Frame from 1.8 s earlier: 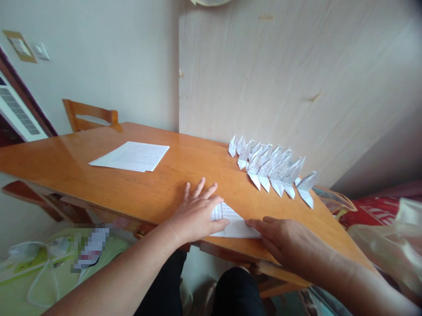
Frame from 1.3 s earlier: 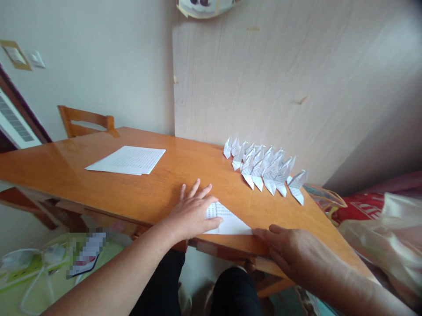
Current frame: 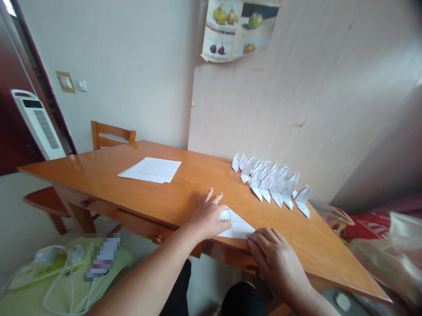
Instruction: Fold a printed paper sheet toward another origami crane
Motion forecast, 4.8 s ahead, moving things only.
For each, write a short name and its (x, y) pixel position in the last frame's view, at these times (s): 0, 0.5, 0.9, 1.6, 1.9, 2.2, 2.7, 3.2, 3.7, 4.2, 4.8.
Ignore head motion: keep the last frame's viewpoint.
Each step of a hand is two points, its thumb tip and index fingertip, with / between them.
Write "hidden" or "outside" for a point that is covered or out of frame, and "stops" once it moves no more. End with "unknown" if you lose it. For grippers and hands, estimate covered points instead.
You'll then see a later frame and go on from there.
folded printed paper sheet: (233, 226) (223, 223) (228, 224) (226, 224) (228, 226) (225, 206) (215, 211) (226, 225) (234, 216) (237, 212) (239, 212)
left hand: (230, 224)/(229, 213) (207, 196)/(211, 194) (225, 249)/(227, 227) (215, 244)/(221, 235) (212, 233)/(218, 234) (203, 211)/(206, 209) (204, 211)/(202, 210) (224, 254)/(222, 259) (220, 206)/(223, 210) (226, 206)/(230, 208) (231, 214)/(231, 204)
right hand: (251, 243)/(248, 245) (252, 242)/(247, 243) (261, 238)/(255, 235) (265, 235)/(258, 233) (268, 232)/(262, 229) (283, 227)/(271, 220) (246, 229)/(244, 217) (252, 221)/(244, 214) (247, 197)/(243, 192) (246, 191)/(245, 188) (246, 192)/(245, 196)

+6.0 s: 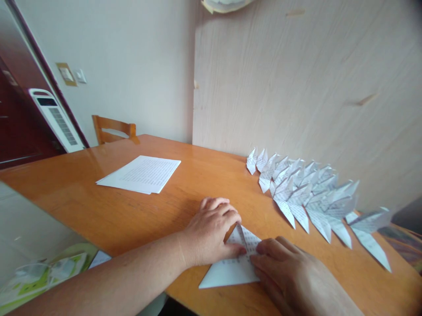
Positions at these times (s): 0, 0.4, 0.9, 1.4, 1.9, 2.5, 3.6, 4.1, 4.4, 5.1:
right hand: (266, 271)/(263, 282) (267, 273)/(264, 285) (269, 272)/(266, 285) (266, 273)/(269, 291) (269, 279)/(262, 292) (273, 281)/(266, 289) (271, 281)/(260, 280) (269, 287)/(256, 278) (272, 289)/(256, 277) (273, 295)/(254, 278)

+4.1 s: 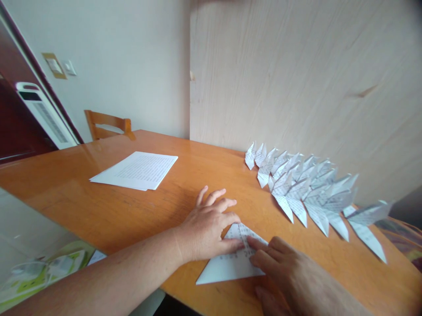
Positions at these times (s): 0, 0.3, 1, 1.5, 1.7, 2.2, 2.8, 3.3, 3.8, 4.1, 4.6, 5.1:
left hand: (244, 247)/(240, 226) (243, 246)/(244, 225) (245, 248)/(242, 220) (245, 248)/(240, 228) (245, 247)/(246, 228) (244, 247)/(246, 238) (255, 255)/(245, 238) (253, 257)/(243, 238) (254, 257)/(241, 238) (253, 257)/(241, 233) (253, 255)/(236, 223) (252, 253)/(236, 223)
right hand: (266, 281)/(253, 272) (269, 283)/(253, 271) (270, 289)/(252, 272) (272, 288)/(254, 276) (270, 287)/(253, 276) (269, 285)/(259, 281) (268, 296)/(253, 268) (273, 271)/(261, 273) (265, 247)/(254, 248) (264, 251)/(255, 248) (261, 253)/(249, 242) (257, 248)/(241, 232)

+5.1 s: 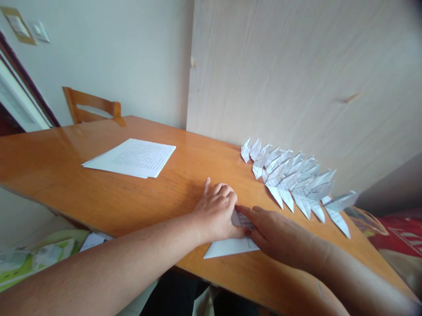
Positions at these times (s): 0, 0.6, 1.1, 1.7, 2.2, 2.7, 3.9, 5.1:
folded printed paper sheet: (238, 237) (241, 237) (241, 237) (243, 236) (245, 235) (246, 236) (246, 234) (241, 236)
left hand: (249, 233)/(235, 208) (252, 235)/(241, 210) (252, 237)/(249, 203) (251, 235)/(244, 218) (250, 236)/(246, 217) (250, 235)/(245, 216) (249, 235)/(244, 216) (250, 234)/(236, 208)
right hand: (253, 229)/(239, 217) (258, 229)/(244, 226) (258, 229)/(242, 223) (268, 232)/(247, 223) (282, 241)/(264, 232) (289, 246)/(271, 240) (316, 263)/(293, 251) (257, 224)/(239, 212)

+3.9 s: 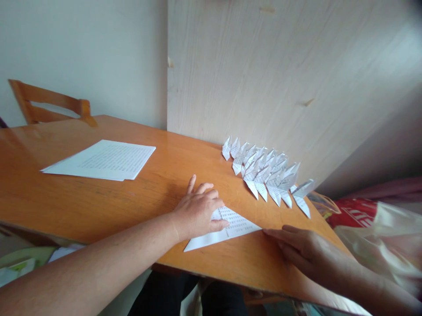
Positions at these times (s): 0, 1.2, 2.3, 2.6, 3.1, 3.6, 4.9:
folded printed paper sheet: (226, 226) (221, 229) (224, 227) (224, 226) (225, 226) (222, 227) (220, 265)
left hand: (228, 226)/(224, 210) (229, 226)/(216, 204) (229, 226)/(219, 207) (227, 226)/(218, 207) (226, 226)/(218, 208) (221, 201)/(217, 197) (184, 287)/(200, 276)
right hand: (283, 242)/(265, 236) (235, 216)/(219, 207) (250, 223)/(235, 217) (261, 231)/(246, 225) (281, 241)/(270, 242) (280, 251)/(273, 247) (282, 281)/(277, 256)

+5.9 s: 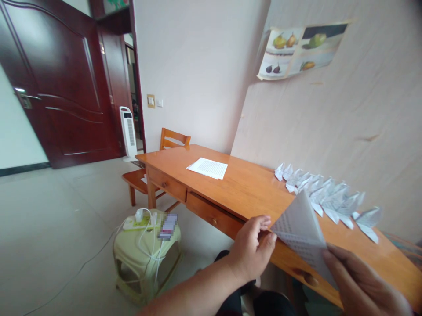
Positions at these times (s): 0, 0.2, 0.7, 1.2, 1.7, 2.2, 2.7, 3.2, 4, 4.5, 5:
folded printed paper sheet: (304, 233) (298, 238) (287, 247) (287, 251) (289, 253) (290, 257) (292, 258) (297, 257) (302, 261) (298, 254) (282, 240)
left hand: (274, 237)/(271, 221) (271, 236)/(274, 235) (263, 236)/(264, 240) (263, 239)/(264, 243) (263, 240)/(265, 242) (262, 238)/(264, 234) (264, 236)/(268, 235) (279, 252)/(277, 239) (283, 258)/(279, 249) (271, 246)/(268, 248) (257, 234)/(254, 235)
right hand: (325, 261)/(321, 252) (319, 261)/(313, 254) (311, 262)/(297, 252) (310, 262)/(295, 250) (312, 263)/(302, 246) (310, 267)/(312, 267) (316, 268)/(297, 267) (315, 264)/(302, 263) (316, 262)/(303, 258) (329, 259)/(312, 248) (316, 260)/(308, 238)

